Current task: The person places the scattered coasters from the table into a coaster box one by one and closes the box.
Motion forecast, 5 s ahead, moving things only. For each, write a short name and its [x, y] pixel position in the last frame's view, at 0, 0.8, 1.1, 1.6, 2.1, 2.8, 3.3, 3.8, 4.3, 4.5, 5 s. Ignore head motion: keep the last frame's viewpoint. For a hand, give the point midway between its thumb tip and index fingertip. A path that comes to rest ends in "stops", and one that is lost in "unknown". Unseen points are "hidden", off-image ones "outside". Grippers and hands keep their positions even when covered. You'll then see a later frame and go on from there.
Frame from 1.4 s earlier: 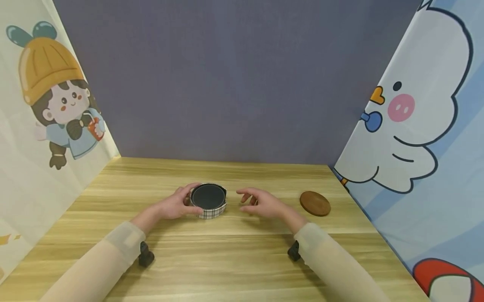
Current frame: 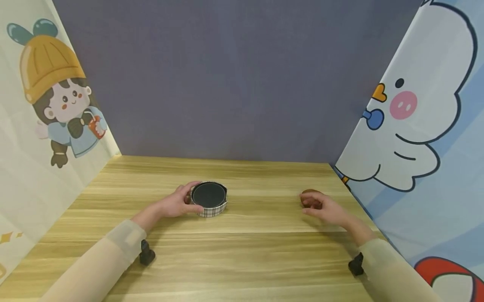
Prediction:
brown round coaster: [315, 199] [316, 201] [316, 201] [315, 201] [308, 202] [279, 197] [256, 191] [234, 191] [212, 192] [207, 193] [206, 193]
right hand: [305, 204] [317, 202] [315, 204] [315, 204] [309, 202] [279, 199] [255, 192] unknown

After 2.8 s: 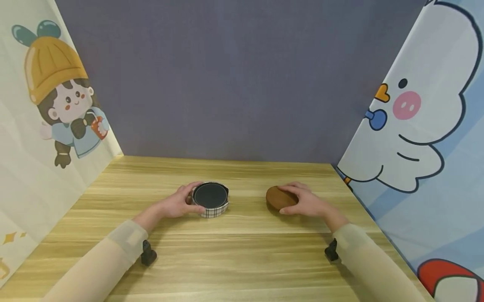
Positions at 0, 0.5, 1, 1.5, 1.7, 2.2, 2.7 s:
brown round coaster: [281, 198] [259, 192] [237, 192] [215, 192] [210, 194] stops
right hand: [282, 199] [257, 192] unknown

